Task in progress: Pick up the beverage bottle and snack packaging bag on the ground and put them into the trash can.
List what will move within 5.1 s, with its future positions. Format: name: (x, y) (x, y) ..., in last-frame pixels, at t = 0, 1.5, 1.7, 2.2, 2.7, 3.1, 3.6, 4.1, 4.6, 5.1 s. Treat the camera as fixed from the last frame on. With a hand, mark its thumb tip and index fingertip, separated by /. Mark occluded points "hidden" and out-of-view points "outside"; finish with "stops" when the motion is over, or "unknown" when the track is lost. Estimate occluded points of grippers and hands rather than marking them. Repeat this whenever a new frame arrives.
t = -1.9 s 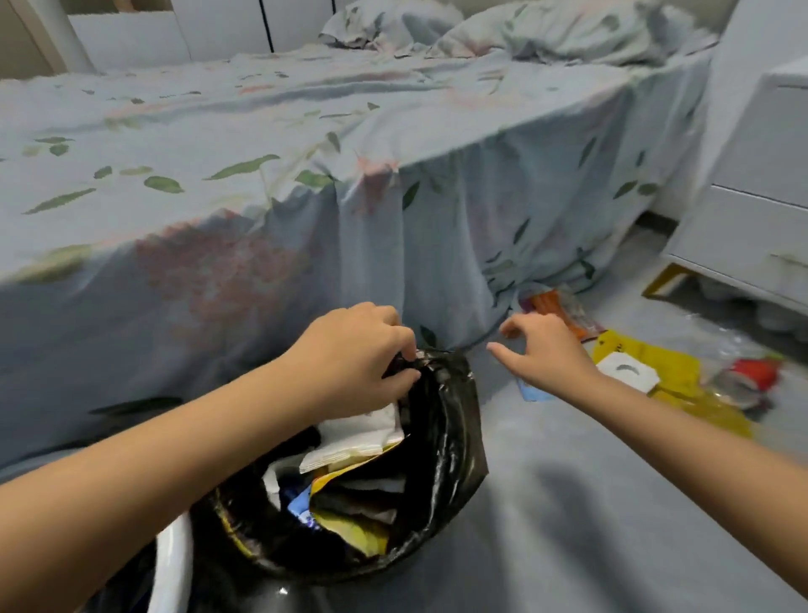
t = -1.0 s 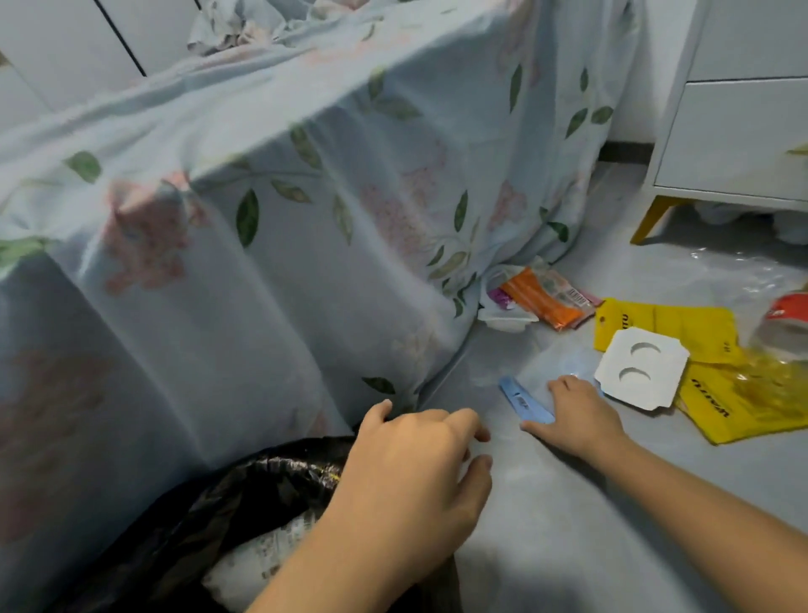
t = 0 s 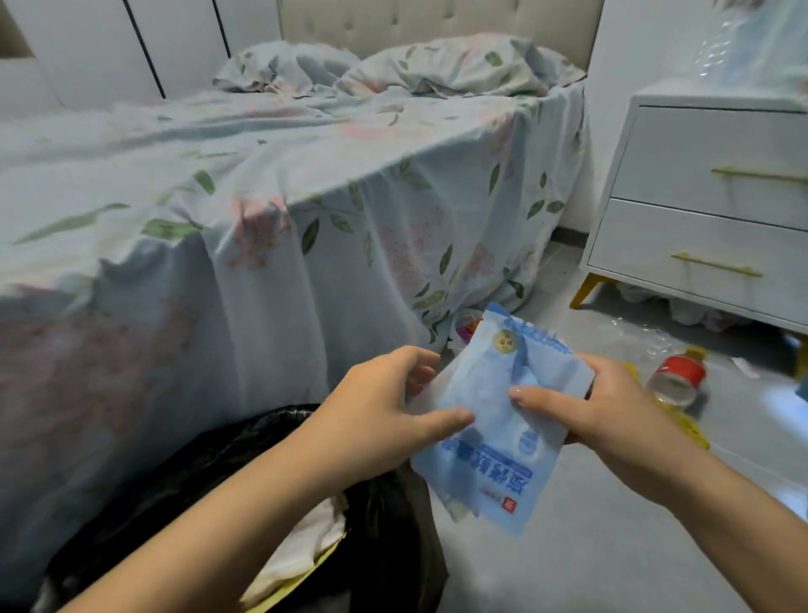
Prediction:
light blue packaging pouch: (501, 420) (227, 571) (241, 585) (331, 583) stops
white flat moulded tray: (566, 397) (566, 397) (566, 397) (566, 397) (567, 396) (565, 420) (524, 340) (253, 568) outside outside
left hand: (479, 416)/(449, 361) (107, 482)/(116, 457) (164, 482)/(162, 464) (247, 485)/(258, 477) (407, 406)/(410, 416) (397, 412)/(393, 422) (321, 437)/(322, 444) (159, 575)/(169, 564) (232, 504)/(243, 496) (315, 448)/(327, 436)
right hand: (502, 392)/(505, 373) (226, 573)/(220, 503) (274, 585)/(258, 535) (292, 489)/(273, 477) (546, 437)/(557, 404) (547, 445)/(562, 425) (571, 323)/(551, 328) (241, 504)/(254, 490) (396, 355)/(391, 347) (465, 412)/(464, 379)

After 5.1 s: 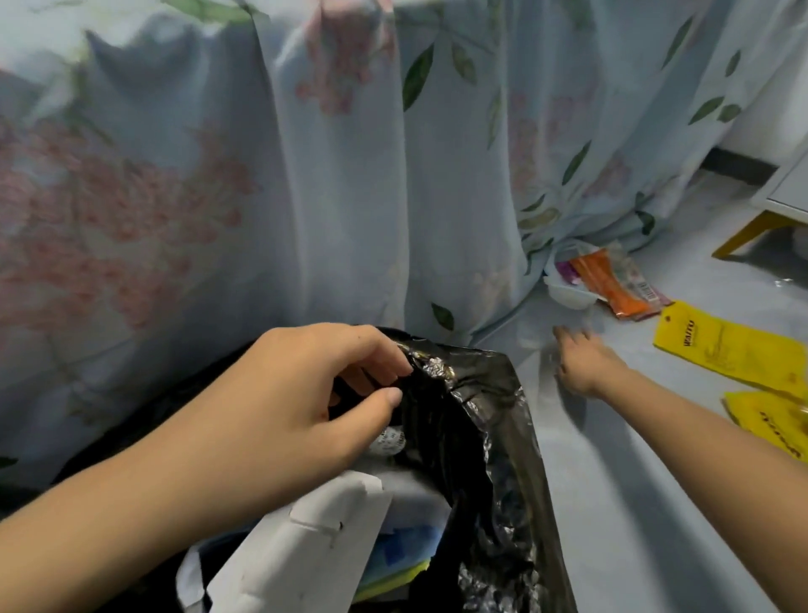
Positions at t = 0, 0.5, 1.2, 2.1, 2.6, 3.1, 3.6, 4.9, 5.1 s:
frosted translucent plastic bag: (530, 339) (541, 358) (552, 409) (684, 377) (620, 537) (352, 516) (304, 516) stops
clear plastic container with purple label: (569, 277) (569, 277) (569, 277) (569, 277) (569, 277) (603, 384) (581, 374) (326, 392) (314, 454)
left hand: (405, 396)/(421, 381) (437, 416)/(454, 400) (416, 525)/(429, 487) (508, 563)/(468, 362) unknown
right hand: (556, 364)/(560, 325) (556, 382)/(562, 376) (588, 449)/(580, 440) (721, 380)/(771, 427) outside (585, 455)/(599, 407) (627, 455)/(620, 421) (308, 446)/(319, 358) (272, 556)/(271, 524)

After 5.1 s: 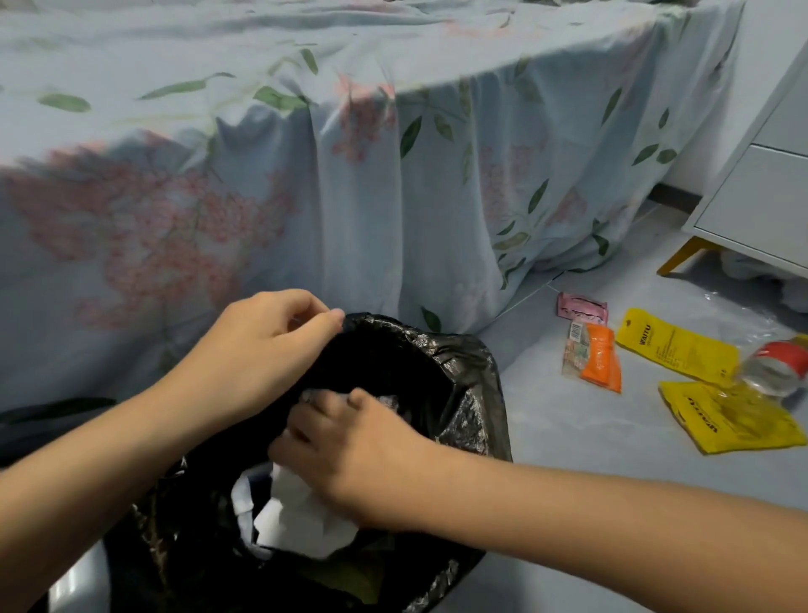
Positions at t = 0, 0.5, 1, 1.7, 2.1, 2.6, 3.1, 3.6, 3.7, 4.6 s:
clear plastic container with purple label: (331, 407) (382, 462) stops
orange snack bag: (592, 354) (592, 354) (592, 354) (582, 344) (571, 301) (305, 294) (340, 493) (344, 476) stops
plastic bottle with red label and yellow cap: (770, 374) (770, 374) (770, 374) (770, 374) (770, 374) (770, 374) (770, 374) (770, 374) (770, 374) outside
left hand: (352, 306)/(340, 335) (384, 351)/(389, 343) (474, 342)/(456, 352) (468, 339)/(454, 349) (455, 331)/(446, 309) (323, 249)/(320, 249) (403, 313)/(384, 282) (523, 314)/(506, 318) (544, 337)/(534, 339) (611, 358)/(610, 360)
right hand: (308, 463)/(302, 452) (365, 493)/(339, 487) (555, 364)/(576, 347) (579, 374)/(576, 364) (586, 322)/(579, 312) (365, 302)/(367, 299) (356, 458)/(364, 440) (616, 360)/(622, 363) (666, 387)/(674, 384) (765, 381)/outside

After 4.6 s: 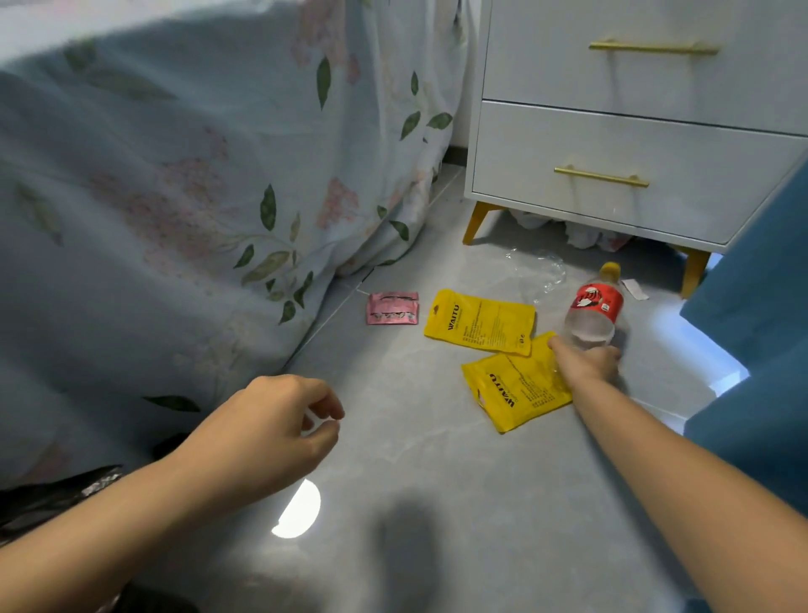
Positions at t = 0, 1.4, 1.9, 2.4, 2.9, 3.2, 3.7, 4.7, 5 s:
yellow WAITU pouch: (480, 322) (480, 322) (480, 322) (480, 322) (480, 322) (480, 322) (480, 319) (386, 345) (381, 379)
yellow WAITU pouch: (524, 383) (524, 383) (524, 383) (524, 383) (524, 383) (524, 383) (524, 383) (524, 383) (513, 404)

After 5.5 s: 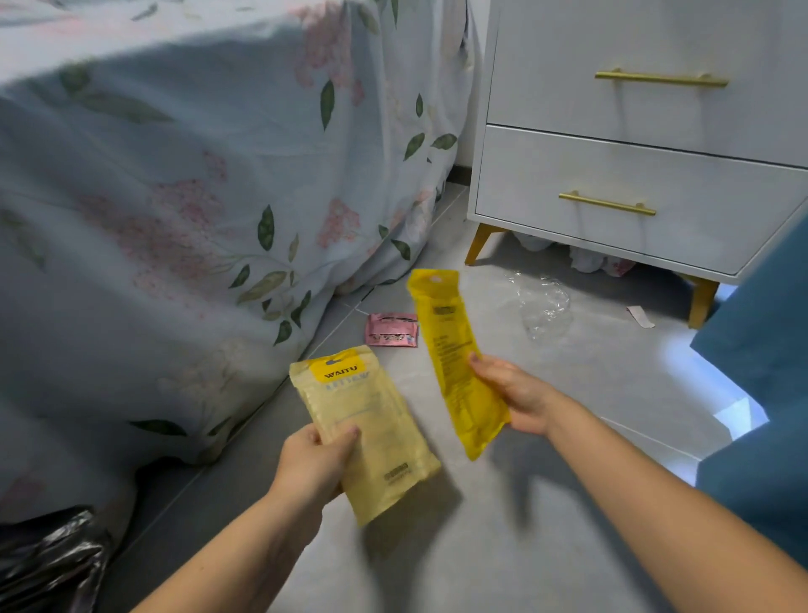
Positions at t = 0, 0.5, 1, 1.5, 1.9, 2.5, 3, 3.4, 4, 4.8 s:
yellow WAITU pouch: (364, 431) (366, 447) (337, 439) (332, 437) (335, 445) (313, 479) hidden hidden hidden hidden
yellow WAITU pouch: (457, 363) (391, 396) (357, 406) (353, 405) (354, 411) (352, 416) outside hidden hidden hidden
small pink sachet: (391, 330) (391, 330) (389, 329) (410, 362) (433, 409) (453, 397) (254, 371) (113, 373) (92, 405) (70, 438)
left hand: (354, 429)/(359, 427) (378, 401)/(372, 400) (345, 420)/(338, 421) (342, 419)/(334, 416) (343, 425)/(336, 422) (335, 431)/(326, 419) outside unknown
right hand: (472, 370)/(440, 372) (395, 400)/(397, 380) (413, 342)/(398, 312) (417, 376)/(422, 376) (422, 401)/(429, 368) (426, 406)/(434, 406) outside/(61, 391) unknown

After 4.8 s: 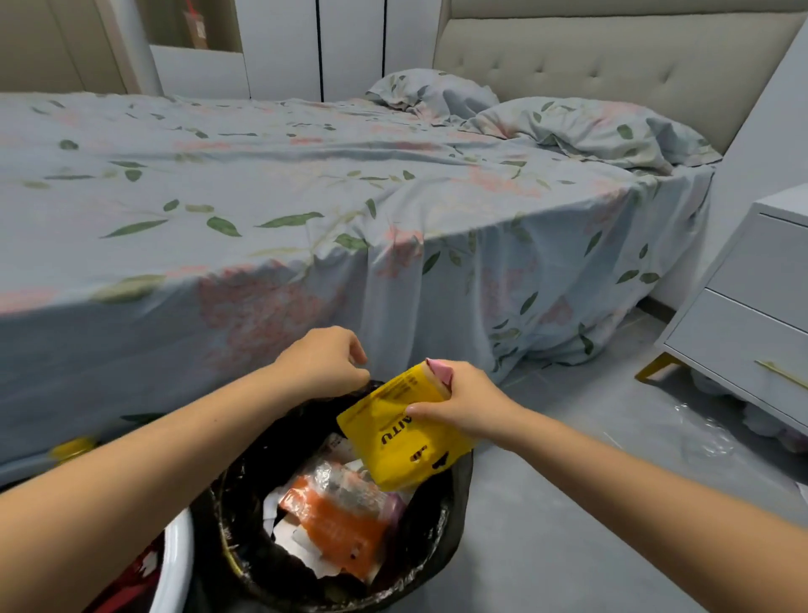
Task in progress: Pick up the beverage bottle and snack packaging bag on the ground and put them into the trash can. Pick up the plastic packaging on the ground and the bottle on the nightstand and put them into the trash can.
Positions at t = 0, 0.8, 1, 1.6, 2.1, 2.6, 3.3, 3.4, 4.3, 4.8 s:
yellow WAITU pouch: (401, 436) (328, 539) (335, 529) hidden hidden hidden hidden hidden hidden hidden
yellow WAITU pouch: (401, 427) (308, 529) (307, 514) hidden hidden hidden hidden hidden (341, 398) (341, 398)
small pink sachet: (439, 373) hidden hidden hidden hidden hidden hidden hidden hidden (381, 388)
crumpled clear plastic wrap: (704, 432) (704, 432) (704, 432) (704, 432) (704, 432) (704, 432) (686, 424) (685, 391) (468, 238) (382, 400)
left hand: (367, 373)/(368, 365) (337, 422)/(325, 418) (340, 417)/(329, 417) (580, 342)/(567, 351) outside (707, 281)/(696, 292) (658, 353)/(653, 357) (675, 340)/(665, 341) (466, 249)/(463, 256) (372, 390)/(346, 409)
right hand: (397, 412)/(408, 379) (331, 492)/(340, 463) (326, 479)/(350, 450) (660, 410)/(648, 416) outside (731, 387)/(740, 398) (686, 427)/(689, 435) (687, 397)/(690, 400) (565, 244)/(565, 239) (555, 327)/(576, 343)

